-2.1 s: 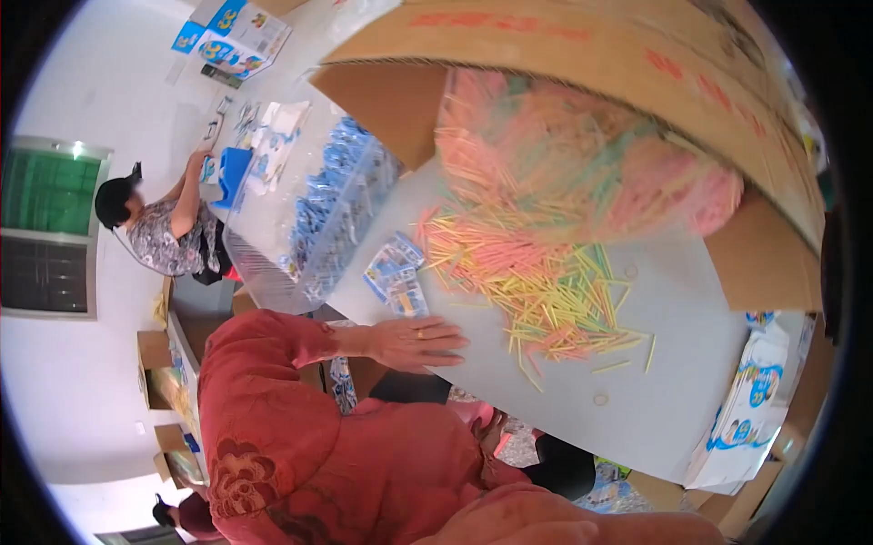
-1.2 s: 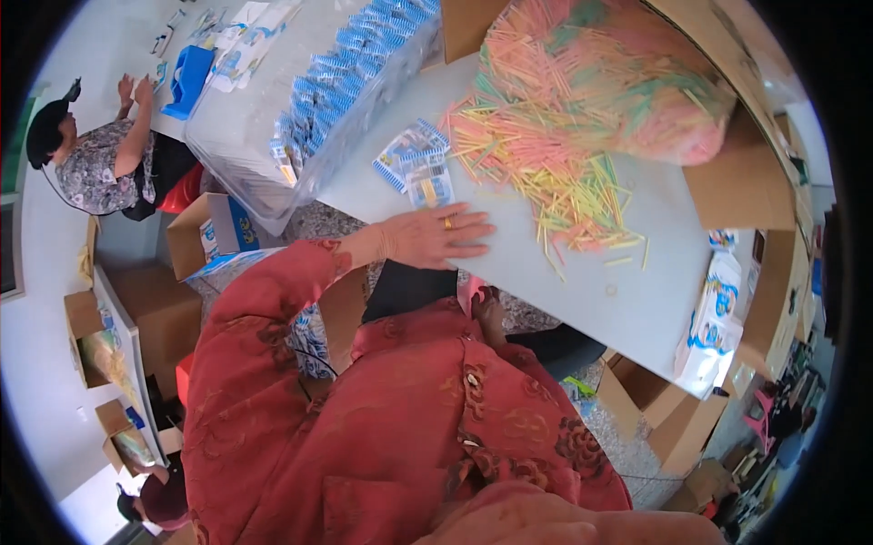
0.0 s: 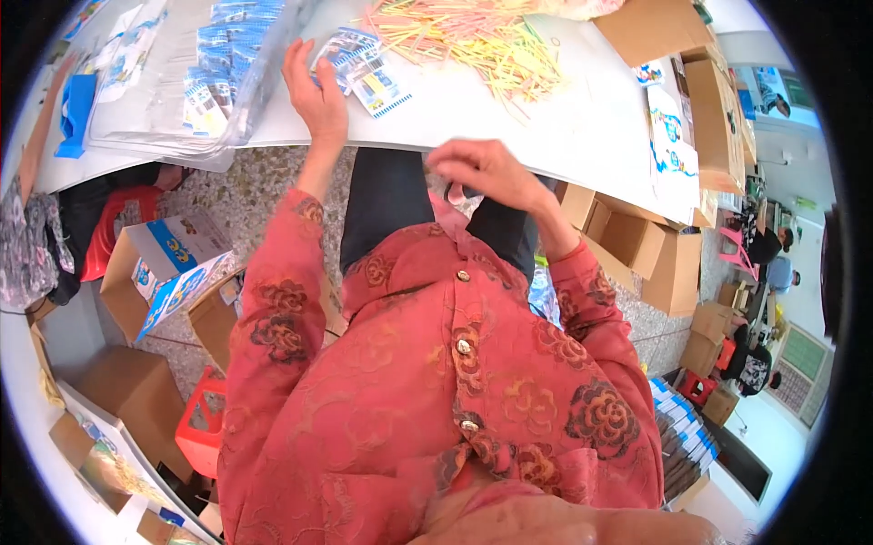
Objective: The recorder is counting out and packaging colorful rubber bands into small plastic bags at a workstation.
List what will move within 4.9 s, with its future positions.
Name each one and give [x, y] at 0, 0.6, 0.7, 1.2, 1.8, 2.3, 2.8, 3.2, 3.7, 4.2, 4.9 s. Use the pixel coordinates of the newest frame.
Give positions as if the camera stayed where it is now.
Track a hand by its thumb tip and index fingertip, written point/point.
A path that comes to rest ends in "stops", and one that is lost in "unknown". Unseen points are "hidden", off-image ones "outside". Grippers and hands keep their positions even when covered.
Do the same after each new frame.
blue-striped small plastic bag: [379, 90] [380, 87] [382, 85] [411, 72] [412, 102] [443, 103] [427, 116] [430, 117] [434, 115] [436, 110] [442, 111]
left hand: [327, 61]/[314, 44] [344, 88]/[336, 67] [342, 89]/[335, 69] [387, 87]/[376, 70] [404, 115]/[400, 110] [429, 114]/[424, 110] [425, 121]/[418, 116] [430, 120]/[420, 115] [433, 119]/[423, 116] [435, 118]/[424, 115] [441, 116]/[431, 111]
right hand: [443, 170]/[433, 163] [381, 89]/[392, 40] [383, 90]/[395, 44] [416, 81]/[418, 84] [431, 105]/[430, 97] [466, 110]/[465, 86] [506, 73]/[505, 62] [539, 76]/[536, 60] [509, 75]/[495, 59] [512, 75]/[504, 64] [517, 54]/[516, 47]

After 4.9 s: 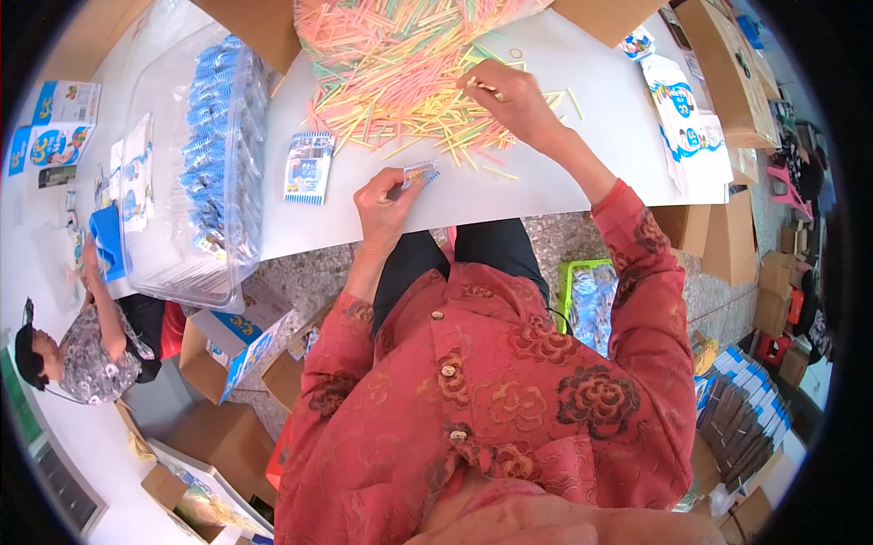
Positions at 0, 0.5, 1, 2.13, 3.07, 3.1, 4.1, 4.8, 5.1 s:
blue-striped small plastic bag: [416, 177] [412, 178] [419, 175] [404, 180] [413, 164] [413, 163] [413, 172] [403, 168] [398, 166]
bunch of colorful sticks: [476, 86] [439, 183] [427, 154] hidden hidden hidden hidden hidden hidden
bunch of colorful sticks: hidden hidden hidden hidden [481, 141] [487, 139] [418, 150] hidden hidden
left hand: [418, 182]/[406, 181] [419, 182]/[410, 177] [420, 181]/[412, 175] [418, 180]/[407, 175] [415, 176]/[407, 169] [414, 177]/[407, 170] [420, 181]/[412, 172] [414, 182]/[408, 170] [402, 177]/[395, 160]
right hand: [467, 92]/[463, 84] [446, 180]/[428, 176] [426, 163]/[413, 152] [409, 171]/[397, 161] [501, 145]/[488, 137] [499, 144]/[488, 137] [420, 157]/[410, 145] [390, 179]/[355, 156] [427, 163]/[412, 148]

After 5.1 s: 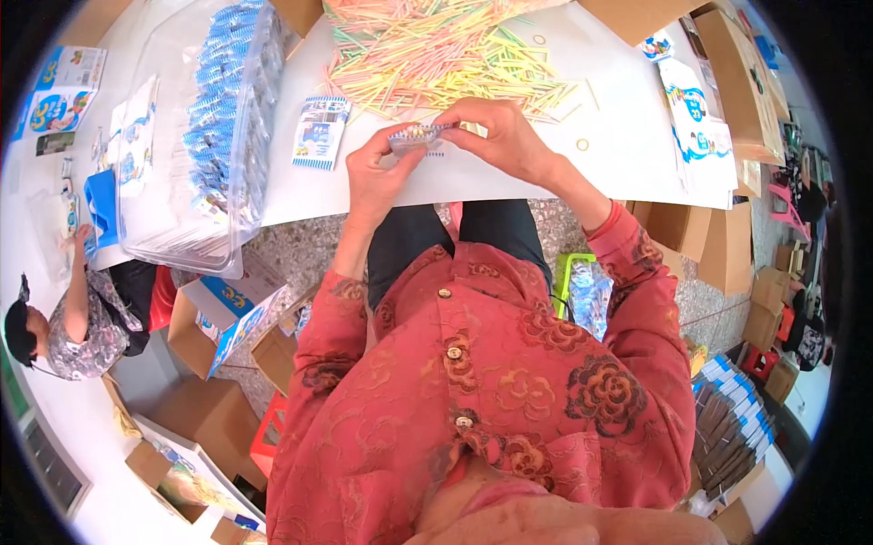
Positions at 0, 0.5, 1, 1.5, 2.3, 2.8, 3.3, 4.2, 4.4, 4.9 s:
blue-striped small plastic bag: [416, 136] [420, 146] [411, 157] [417, 154] [421, 144] [155, 187] [180, 184] [187, 184] [190, 175] [189, 188]
left hand: [418, 148]/[413, 131] [421, 158]/[414, 144] [414, 165]/[407, 157] [417, 165]/[411, 155] [418, 167]/[411, 150] [162, 193]/[155, 175] [181, 203]/[173, 189] [199, 200]/[200, 177] [200, 195]/[200, 177] [195, 209]/[192, 189]
right hand: [447, 135]/[433, 119] [443, 146]/[436, 135] [432, 97]/[423, 85] [444, 95]/[440, 87] [441, 131]/[422, 117] [460, 154]/[451, 147] [464, 155]/[455, 149] [253, 158]/[232, 159] [229, 180]/[214, 195] [233, 197]/[232, 196]

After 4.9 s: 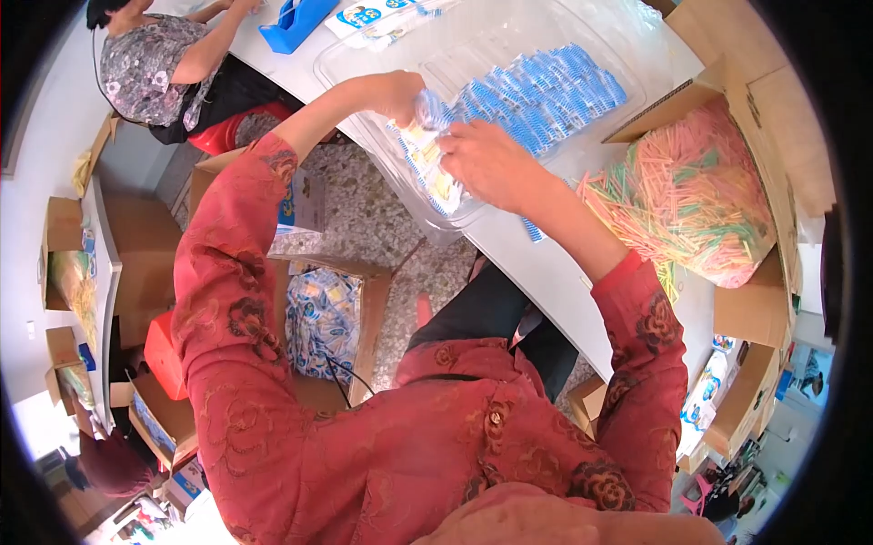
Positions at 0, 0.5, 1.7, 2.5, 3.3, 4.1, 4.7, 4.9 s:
blue-striped small plastic bag: [430, 116] [438, 139] [445, 152] stops
blue-striped small plastic bag: hidden hidden hidden hidden hidden [540, 226] [558, 254] [566, 264]
blue-striped small plastic bag: hidden hidden hidden hidden [578, 249] [605, 310] stops
stack of blue-striped plastic bags: [533, 228] [533, 228] [542, 207] [539, 201] [532, 215] [555, 215] [544, 226] [544, 226]
left hand: [399, 129]/[408, 111] [400, 158]/[425, 127] [422, 123]/[464, 70] [523, 212]/[519, 185] [514, 235]/[513, 202] [528, 221]/[522, 217] [547, 264]/[542, 261] [550, 270]/[545, 266]
right hand: [460, 173]/[459, 171] [467, 184]/[472, 188] [546, 223]/[561, 195] [525, 229]/[549, 198] [519, 248]/[540, 219] [554, 241]/[569, 219] [576, 260]/[579, 251] [584, 271]/[589, 255]

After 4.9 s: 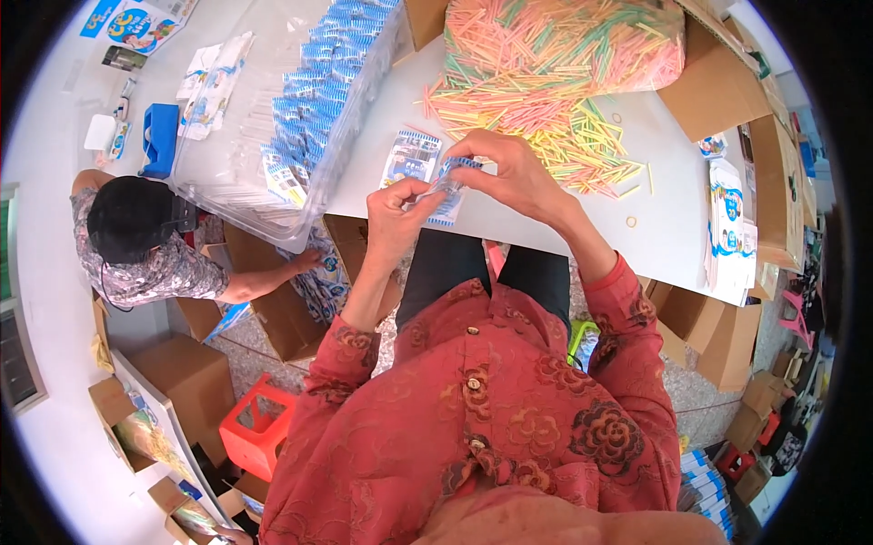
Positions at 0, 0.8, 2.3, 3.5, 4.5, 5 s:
blue-striped small plastic bag: [443, 181] [456, 199] [491, 206] [495, 202] [506, 200] [511, 190]
bunch of colorful sticks: hidden hidden hidden [583, 162] [540, 179] [523, 181]
left hand: [438, 196]/[434, 196] [453, 208]/[443, 209] [489, 218]/[489, 208] [491, 214]/[492, 206] [507, 206]/[506, 200] [510, 201]/[508, 190]
right hand: [457, 177]/[452, 159] [485, 200]/[478, 180] [583, 182]/[574, 160] [573, 165]/[574, 163] [528, 193]/[530, 185] [548, 178]/[544, 160]

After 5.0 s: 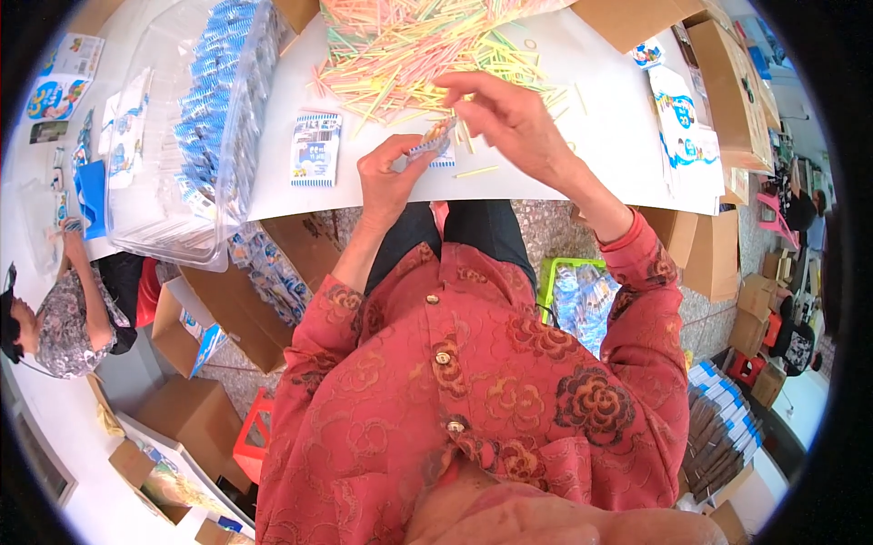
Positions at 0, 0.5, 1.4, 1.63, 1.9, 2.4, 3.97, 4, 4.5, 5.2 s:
blue-striped small plastic bag: [427, 144] [424, 148] [425, 151] [427, 148] [426, 148] hidden [421, 142] [422, 143] [422, 139] [430, 162]
right hand: [455, 121]/[446, 104] [487, 170]/[475, 161] [466, 121]/[454, 106] [464, 135]/[480, 118] [462, 126]/[471, 115] [492, 118]/[486, 109] [452, 139]/[437, 129] [451, 141]/[438, 131] [445, 145]/[443, 141] [536, 128]/[521, 107]

